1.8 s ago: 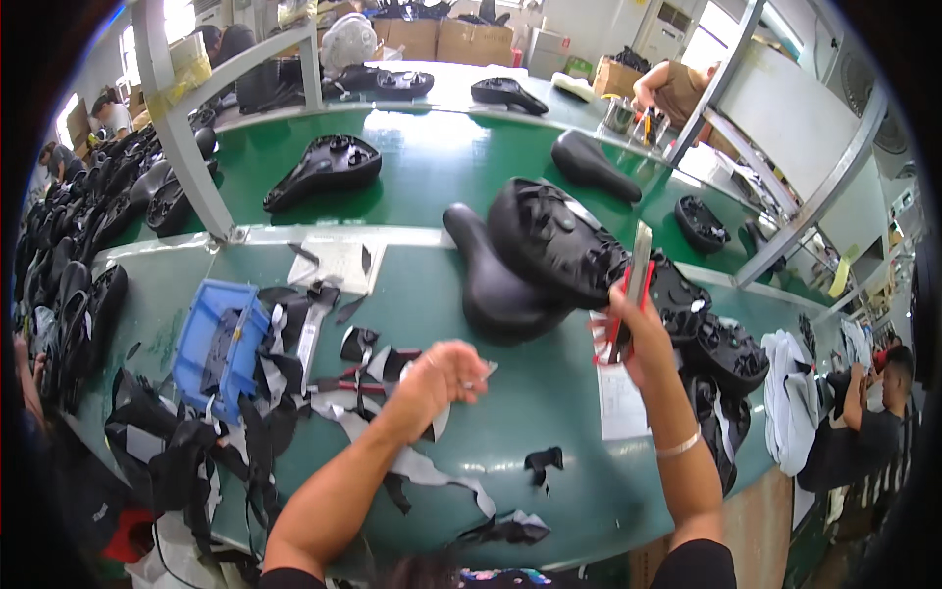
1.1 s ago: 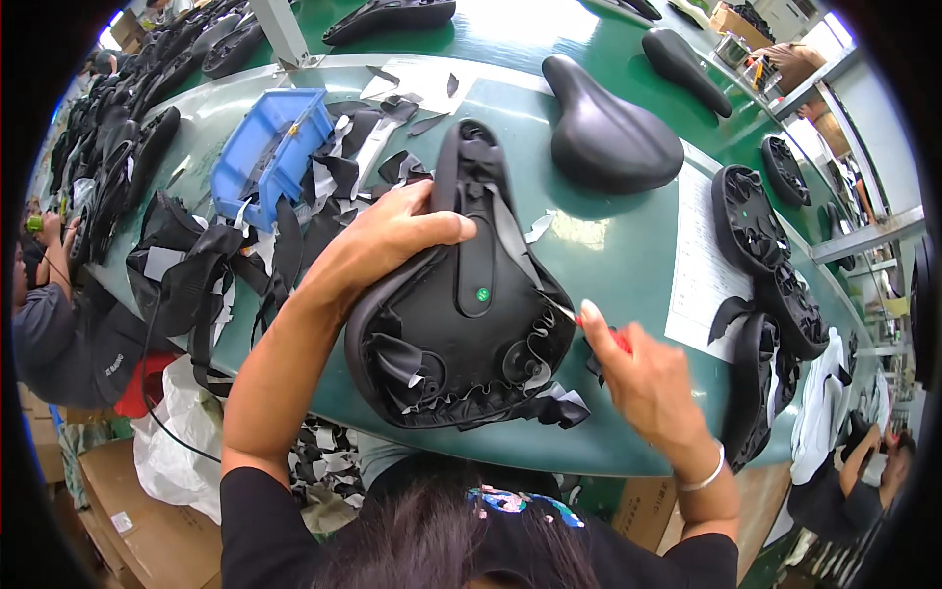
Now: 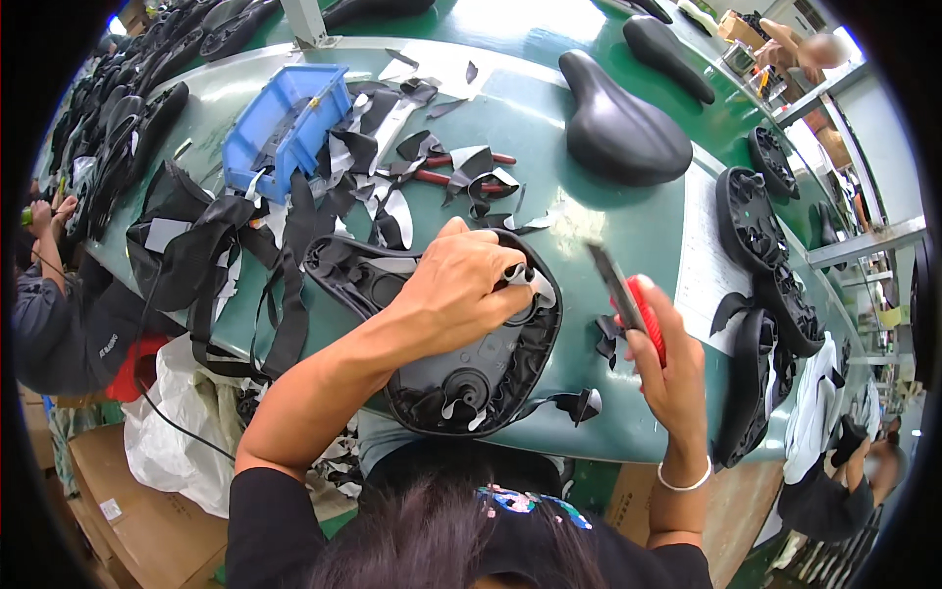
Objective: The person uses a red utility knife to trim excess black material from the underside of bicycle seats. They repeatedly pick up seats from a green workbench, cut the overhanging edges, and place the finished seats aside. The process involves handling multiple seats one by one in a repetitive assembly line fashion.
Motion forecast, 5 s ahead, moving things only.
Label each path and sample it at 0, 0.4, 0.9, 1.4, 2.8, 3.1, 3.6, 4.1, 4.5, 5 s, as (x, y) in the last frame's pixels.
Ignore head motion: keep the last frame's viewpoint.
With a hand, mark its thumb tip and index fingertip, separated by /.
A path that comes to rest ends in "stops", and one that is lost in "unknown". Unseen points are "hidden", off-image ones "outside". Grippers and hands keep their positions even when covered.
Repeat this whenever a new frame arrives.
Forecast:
red utility knife: (633, 306) (571, 363) (584, 319) (605, 361) (765, 151) (678, 58) (594, 5) (711, 124) (735, 119) (724, 294)
black bicycle seat with green sticker: (464, 346) (461, 326) (462, 298) (493, 378) (459, 20) outside stops
wide black bicycle seat: (664, 53) (664, 53) (664, 53) (664, 53) (664, 53) (664, 53) outside (520, 22) (520, 22) (490, 26)
black bicycle seat with green sticker: (771, 162) (771, 162) (771, 162) (771, 162) (771, 162) (771, 162) (771, 162) (701, 98) (681, 62) (629, 210)
black seat cover strip: (523, 277) (451, 247) (454, 197) (241, 246) hidden hidden hidden hidden hidden hidden
left hand: (533, 289)/(520, 276) (420, 179)/(431, 188) (410, 145)/(440, 178) (139, 201)/(160, 242) (488, 115)/(496, 126) (576, 224)/(570, 223) (574, 219)/(568, 216) (572, 210)/(563, 209) (568, 198)/(559, 200) (540, 101)/(568, 71)
right hand: (613, 334)/(629, 273) (580, 394)/(583, 337) (611, 345)/(586, 296) (637, 393)/(611, 344) (742, 137)/(757, 126) (665, 47)/(673, 46) outside (702, 114)/(709, 114) (726, 101)/(726, 103) (706, 290)/(710, 279)

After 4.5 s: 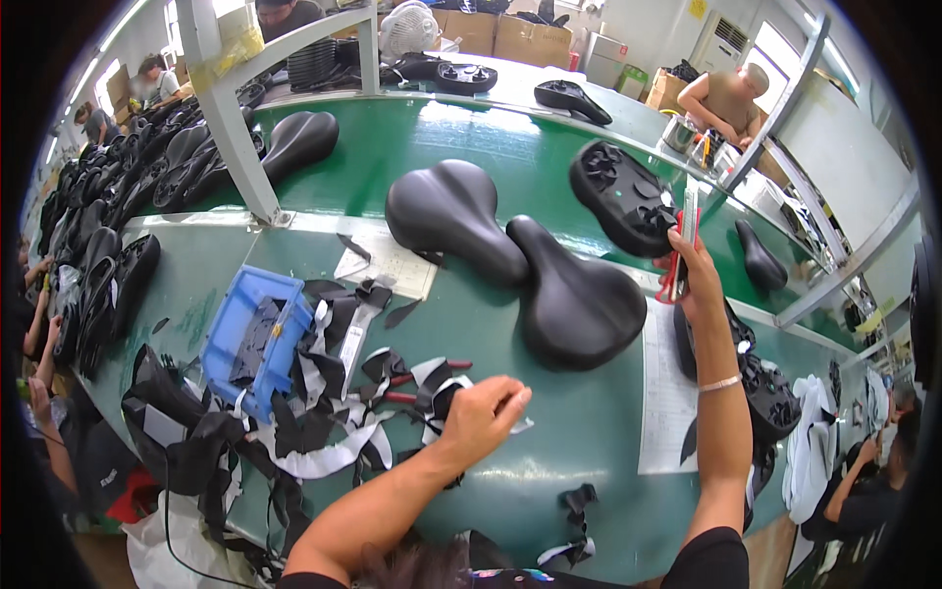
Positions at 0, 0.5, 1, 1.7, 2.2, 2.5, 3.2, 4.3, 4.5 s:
red utility knife: (683, 247) (680, 446) (592, 504) (546, 543) (557, 474) (525, 504) (556, 569) (542, 552) (540, 519)
wide black bicycle seat: (453, 215) (431, 202) (458, 221) stops
black bicycle seat with green sticker: (624, 199) (589, 396) (497, 486) (439, 523) (436, 552) (449, 569) (463, 580) (458, 556) (458, 535)
black seat cover strip: hidden hidden hidden hidden (517, 518) (498, 529) (444, 559) (429, 554) (432, 471)
left hand: (525, 393)/(517, 393) (490, 277)/(514, 239) (486, 431)/(481, 408) (418, 473)/(416, 459) (372, 521)/(340, 490) (508, 532)/(487, 521) (433, 533)/(442, 529) (371, 533)/(384, 541) (467, 502)/(463, 490)
right hand: (673, 233)/(672, 229) (661, 451)/(666, 435) (574, 518)/(578, 495) (551, 565)/(546, 535) (530, 507)/(545, 454) (523, 529)/(530, 479) (570, 588)/(561, 560) (555, 577)/(550, 543) (560, 536)/(547, 506)

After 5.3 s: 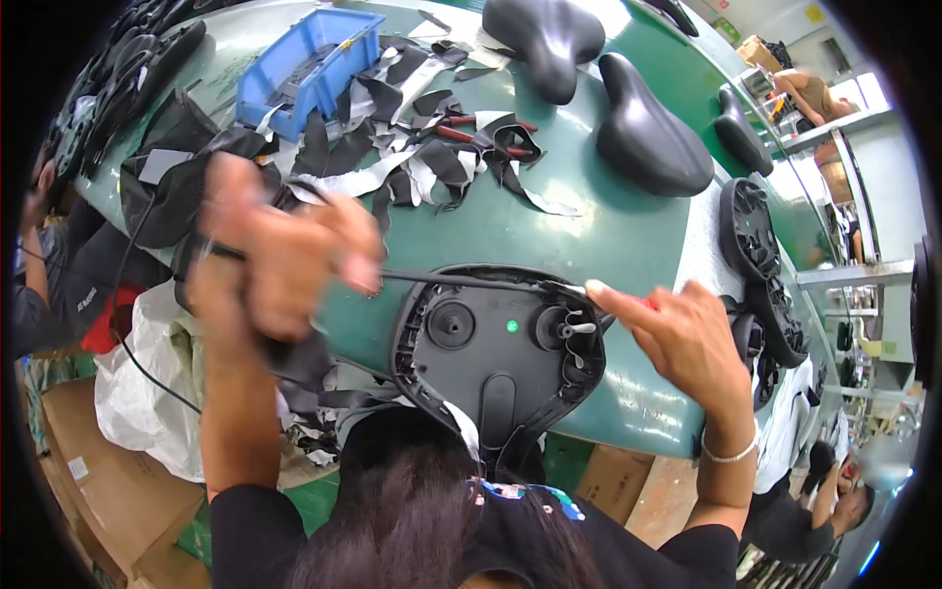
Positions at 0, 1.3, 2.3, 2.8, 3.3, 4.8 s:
red utility knife: (626, 300) (594, 343) (723, 120) (670, 225) (336, 234) (400, 256)
black bicycle seat with green sticker: (497, 361) (482, 352) outside stops
narrow black bicycle seat: (743, 134) (743, 134) (703, 90) (707, 130) stops
red-handled pliers: (468, 133) (468, 133) (468, 133) (468, 133) (472, 153) (495, 254)
black seat cover strip: (361, 271) (457, 172) hidden hidden hidden hidden
left hand: (229, 163)/(297, 281) (452, 182)/(463, 154) (457, 220)/(443, 211) (508, 261)/(502, 240) (355, 242)/(372, 242) (412, 297)/(418, 272)
right hand: (633, 323)/(598, 293) (573, 365)/(614, 315) (716, 104)/(722, 106) (682, 222)/(687, 189) (489, 177)/(501, 146) (494, 287)/(510, 278)

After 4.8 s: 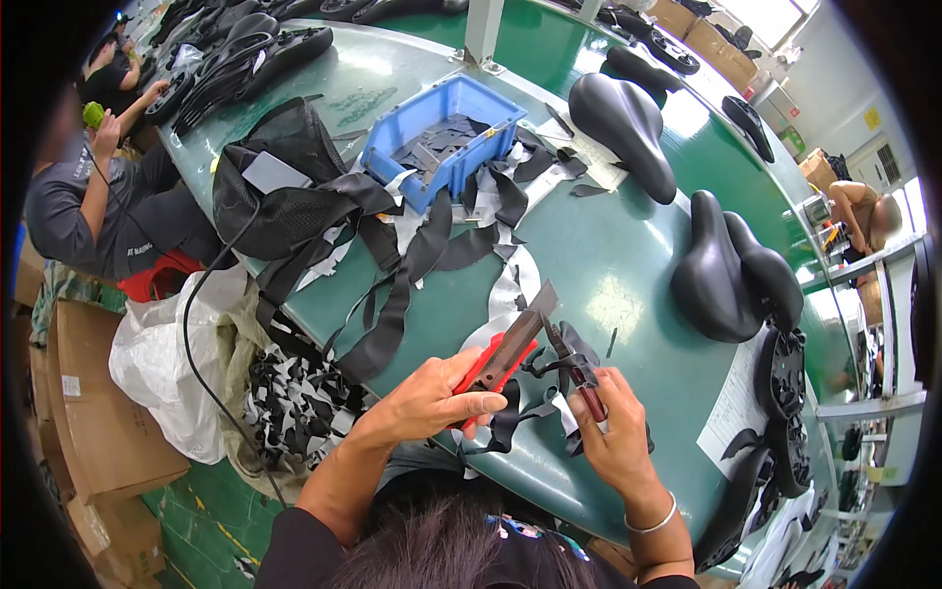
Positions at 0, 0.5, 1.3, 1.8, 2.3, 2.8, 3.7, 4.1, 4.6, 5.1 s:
red utility knife: (500, 358) (483, 359) (540, 295) (634, 364) (670, 359) (641, 409) (609, 454) (626, 391) (659, 407) (606, 448)
wide black bicycle seat: (621, 125) (621, 125) (621, 125) (586, 103) (632, 100) (540, 396) (534, 388) (517, 417) (505, 442) (520, 434)
red-handled pliers: (577, 373) (562, 346) (584, 240) stops
left hand: (507, 400)/(508, 373) (488, 390)/(486, 384) (522, 293)/(555, 267) (632, 156)/(655, 125) (618, 94)/(611, 60) (524, 326)/(522, 299) (557, 306)/(547, 291) (508, 362)/(481, 312) (589, 391)/(558, 381) (578, 339)/(570, 360)
right hand: (570, 402)/(585, 397) (570, 379)/(561, 392) (548, 331)/(560, 272) (624, 376)/(624, 369) (655, 367)/(657, 347) (623, 427)/(638, 398) (591, 487)/(617, 451) (593, 415)/(639, 376) (643, 430)/(666, 384) (601, 484)/(619, 443)

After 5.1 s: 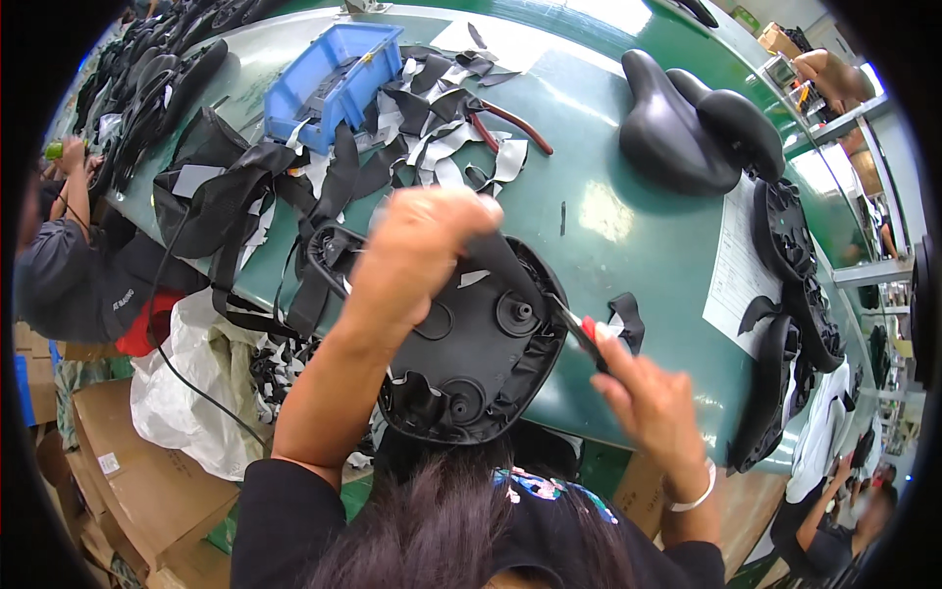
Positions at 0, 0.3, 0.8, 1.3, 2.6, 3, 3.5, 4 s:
red utility knife: (586, 339) (583, 333) (596, 321) (650, 267) (386, 187) (375, 193) (316, 191) (382, 163)
wide black bicycle seat: (464, 339) (482, 340) (469, 320) (476, 317) (472, 309) stops
red-handled pliers: (497, 124) (497, 124) (497, 124) (497, 124) (483, 167) (474, 167) (490, 71) (535, 107)
black seat cover strip: (493, 253) (525, 254) (455, 190) (518, 211) hidden hidden (459, 209) (459, 209)
left hand: (490, 211)/(493, 238) (478, 180)/(512, 209) (426, 124)/(440, 170) (529, 223)/(498, 212) (408, 207)/(403, 184) (384, 211)/(386, 182) (323, 179)/(338, 160) (386, 119)/(410, 122)
right hand: (594, 383)/(597, 328) (584, 374)/(598, 319) (599, 358)/(604, 304) (641, 299)/(662, 238) (478, 194)/(496, 174) (465, 207)/(494, 225) (485, 91)/(505, 86) (597, 215)/(600, 221)

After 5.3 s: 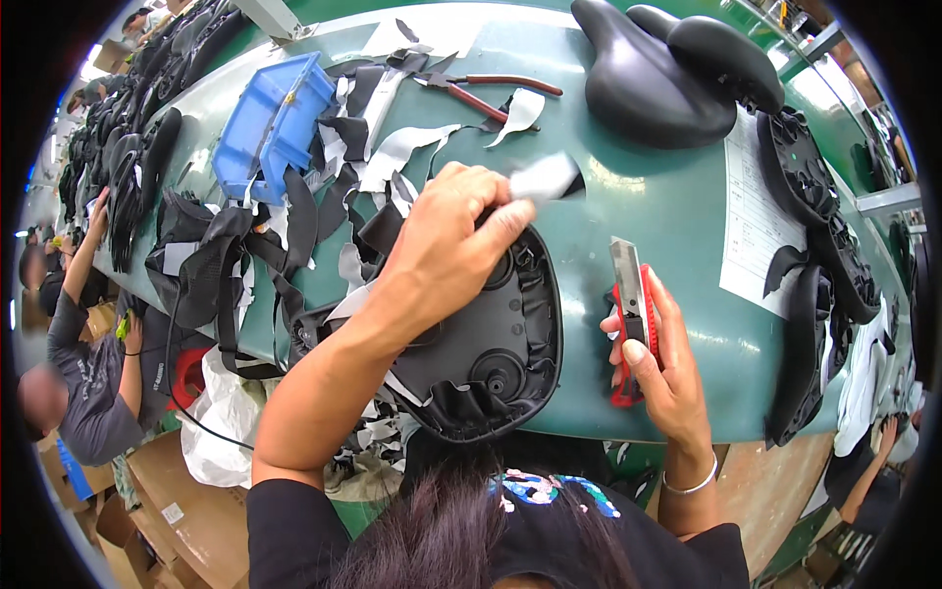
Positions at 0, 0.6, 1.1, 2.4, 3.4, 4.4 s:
red utility knife: (633, 321) (574, 282) (582, 322) (611, 371) (626, 288) (596, 418)
wide black bicycle seat: (464, 339) (464, 330) (495, 313) (471, 402) (441, 301) (461, 333)
black seat cover strip: (542, 181) (490, 175) (511, 285) (504, 420) hidden hidden
left hand: (522, 212)/(507, 212) (470, 146)/(501, 201) (470, 288)/(473, 264) (525, 338)/(461, 341) (568, 347)/(515, 339) (505, 376)/(503, 362)
right hand: (629, 343)/(641, 275) (602, 327)/(579, 253) (610, 366)/(592, 297) (636, 416)/(625, 358) (612, 316)/(642, 248) (607, 439)/(587, 406)

